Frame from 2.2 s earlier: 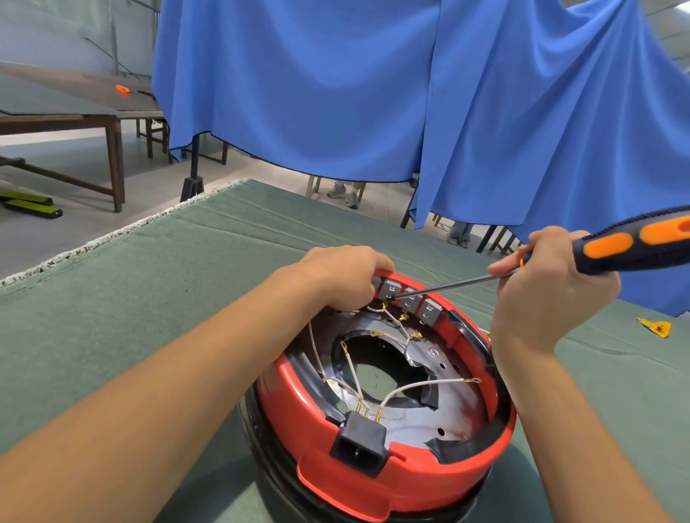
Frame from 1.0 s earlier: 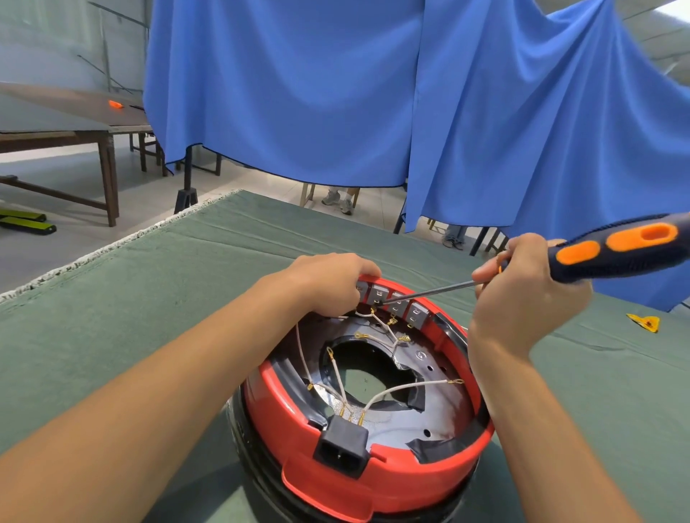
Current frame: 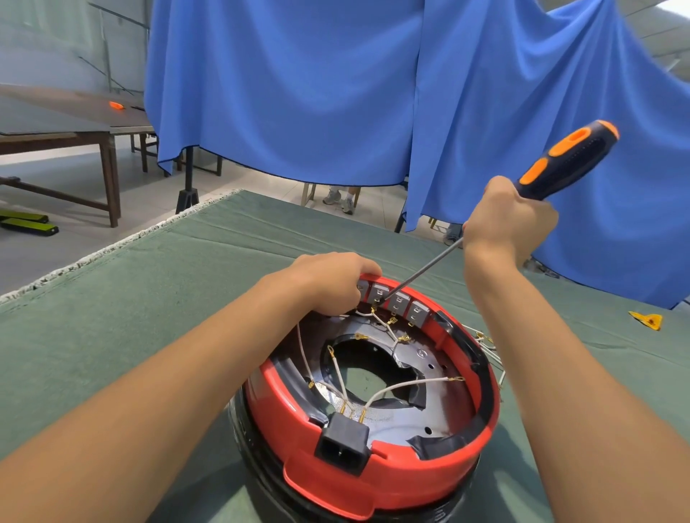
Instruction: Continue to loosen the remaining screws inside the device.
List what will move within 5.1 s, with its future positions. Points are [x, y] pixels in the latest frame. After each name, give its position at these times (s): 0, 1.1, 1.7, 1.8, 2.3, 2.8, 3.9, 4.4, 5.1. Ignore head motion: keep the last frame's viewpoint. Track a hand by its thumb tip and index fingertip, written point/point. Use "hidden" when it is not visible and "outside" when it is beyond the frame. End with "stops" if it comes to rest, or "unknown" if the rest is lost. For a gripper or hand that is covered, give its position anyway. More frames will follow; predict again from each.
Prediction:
orange and black screwdriver: [507, 201] [504, 202] [546, 252] [545, 259] [528, 230] [516, 215] [513, 215] [505, 231] [548, 259]
left hand: [354, 285]/[385, 265] [354, 284]/[385, 267] [354, 285]/[385, 265] [353, 285]/[385, 266] [368, 283]/[385, 266] stops
right hand: [492, 193]/[505, 207] [493, 197]/[502, 207] [514, 236]/[523, 256] [514, 245]/[525, 263] [503, 222]/[516, 234] [496, 209]/[506, 219] [490, 214]/[501, 217] [482, 226]/[494, 231] [521, 238]/[524, 257]

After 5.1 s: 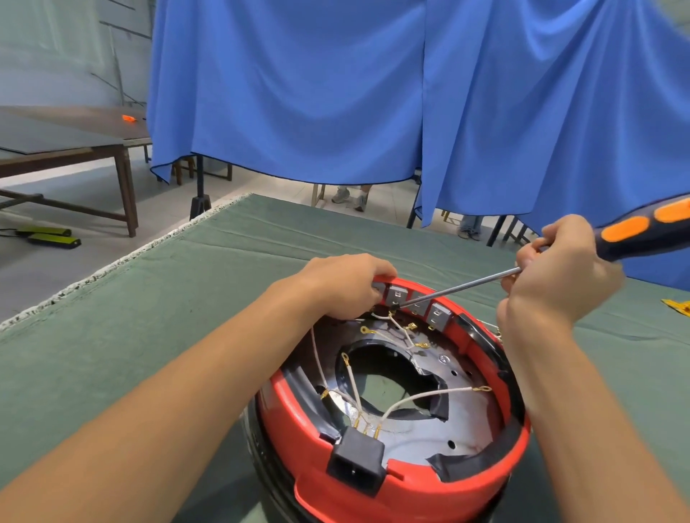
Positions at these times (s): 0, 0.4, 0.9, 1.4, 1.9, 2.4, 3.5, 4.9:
orange and black screwdriver: [577, 250] [580, 257] [571, 247] [547, 249] [591, 230] [563, 246] [556, 261] [537, 228]
left hand: [384, 285]/[400, 268] [387, 285]/[402, 268] [385, 284]/[402, 269] [388, 287]/[403, 271] [374, 288]/[380, 265] [373, 273]/[384, 266] [357, 278]/[382, 266] [358, 276]/[386, 269]
right hand: [545, 228]/[549, 249] [550, 237]/[563, 260] [541, 235]/[558, 250] [519, 239]/[530, 244] [558, 213]/[583, 235] [534, 222]/[539, 243] [529, 235]/[517, 258] [518, 204]/[503, 226]

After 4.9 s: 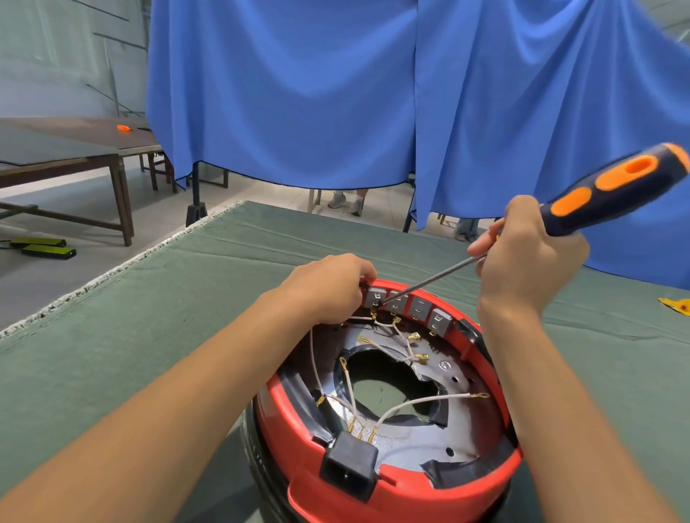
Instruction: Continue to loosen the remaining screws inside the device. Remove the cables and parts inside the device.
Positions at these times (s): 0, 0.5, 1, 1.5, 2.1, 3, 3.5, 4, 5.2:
orange and black screwdriver: [528, 231] [539, 240] [540, 244] [492, 185] [540, 243] [585, 282] [549, 282] [555, 279] [467, 306]
red and black cooker body: [382, 415] [386, 417] [386, 417] [390, 416] [381, 411] [377, 410] [384, 409] [366, 387] [398, 375]
short white wire with brass terminals: [391, 353] [391, 353] [391, 353] [391, 353] [391, 353] [391, 353] [391, 353] [463, 298] hidden
left hand: [352, 282]/[380, 274] [352, 283]/[380, 272] [351, 283]/[379, 272] [352, 285]/[380, 278] [351, 284]/[378, 274] [360, 284]/[365, 274] [304, 310]/[288, 319] [322, 284]/[333, 271] [358, 281]/[361, 275]
right hand: [509, 207]/[495, 230] [509, 217]/[497, 242] [515, 218]/[492, 243] [477, 174]/[483, 191] [514, 223]/[497, 246] [563, 253]/[552, 275] [561, 240]/[506, 278] [496, 249]/[495, 247] [433, 294]/[440, 266]

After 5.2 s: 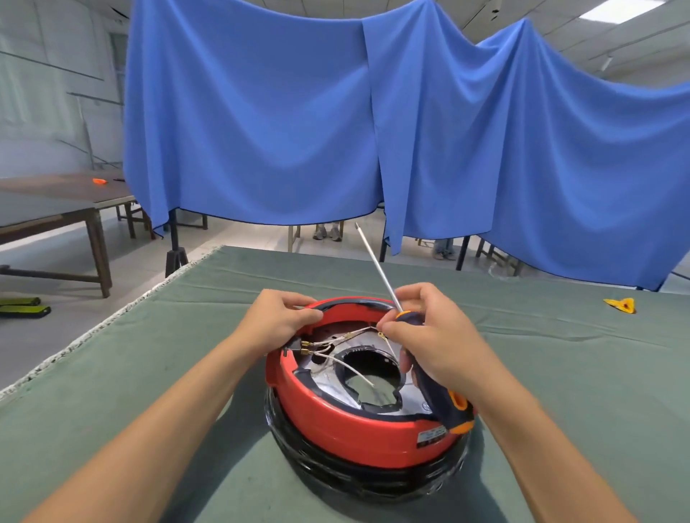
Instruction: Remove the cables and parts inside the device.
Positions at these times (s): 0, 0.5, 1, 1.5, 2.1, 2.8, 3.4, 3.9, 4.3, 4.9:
orange and black screwdriver: [411, 329] [404, 342] [439, 360] [446, 369] [439, 380] [412, 376] [408, 377] [411, 381] [403, 379] [400, 353]
red and black cooker body: [364, 397] [369, 380] [367, 382] [367, 380] [366, 379] [366, 379] [365, 377] [367, 379] [367, 378] [372, 380]
left hand: [322, 315]/[325, 309] [310, 312]/[313, 306] [308, 311]/[311, 305] [308, 310]/[313, 305] [306, 311]/[312, 304] [305, 313]/[309, 305] stops
right hand: [382, 321]/[386, 296] [381, 339]/[388, 354] [422, 359]/[426, 374] [426, 363]/[435, 380] [424, 370]/[439, 398] [429, 367]/[459, 377] [428, 366]/[460, 383] [429, 373]/[465, 391] [420, 371]/[456, 386] [413, 351]/[416, 361]

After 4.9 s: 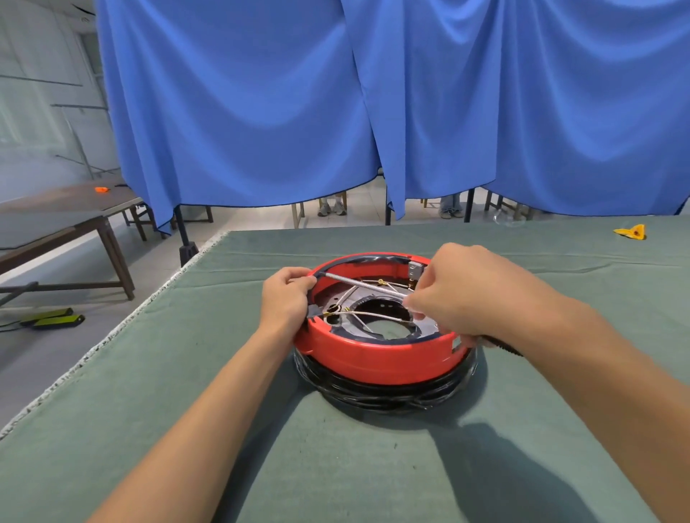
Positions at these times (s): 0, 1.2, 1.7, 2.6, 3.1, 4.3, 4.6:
orange and black screwdriver: [404, 298] [360, 286] [454, 225] [468, 254] [412, 256] [399, 307] [395, 314]
red and black cooker body: [385, 331] [385, 335] [382, 335] [383, 334] [382, 333] [360, 317] [359, 317]
short white wire with brass terminals: hidden [340, 302] [414, 251] hidden hidden hidden hidden
left hand: [311, 279]/[314, 274] [314, 278]/[316, 274] [312, 279]/[314, 274] [314, 279]/[317, 275] [311, 290]/[307, 282] [295, 276]/[292, 268] [294, 275]/[292, 271]
right hand: [416, 294]/[420, 303] [342, 311]/[365, 313] [417, 227]/[420, 233] [429, 236]/[445, 272] [390, 260]/[389, 248] [396, 303]/[399, 311] [401, 306]/[398, 318]

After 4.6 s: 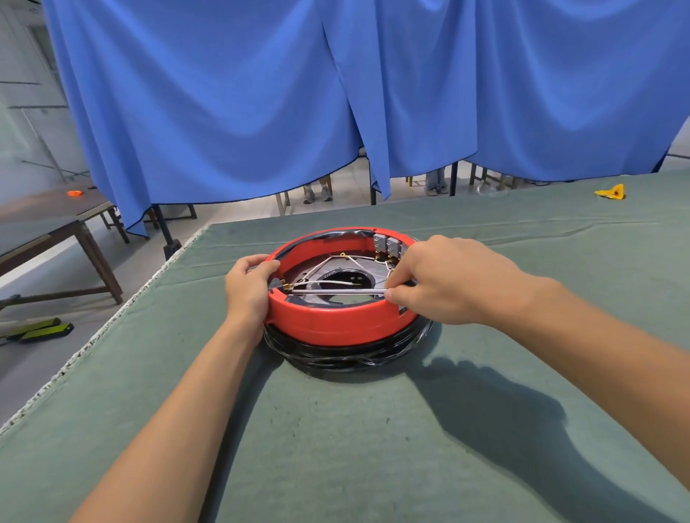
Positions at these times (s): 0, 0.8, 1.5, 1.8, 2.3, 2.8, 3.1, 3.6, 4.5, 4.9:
orange and black screwdriver: [379, 291] [381, 293] [371, 301] [375, 301] [372, 302] [379, 300] [380, 299] [396, 263] [366, 253] [379, 221]
long white linked wire: [341, 256] [341, 256] [341, 256] [341, 256] [341, 256] [341, 256] [341, 256] [341, 256] [331, 259] [321, 259]
right hand: [385, 282]/[384, 296] [394, 286]/[392, 308] [394, 294]/[408, 302] [389, 289]/[381, 299] [392, 292]/[401, 307] [402, 292]/[412, 303] [394, 286]/[391, 296] [398, 263]/[415, 280] [374, 279]/[381, 283] [367, 245]/[367, 253]

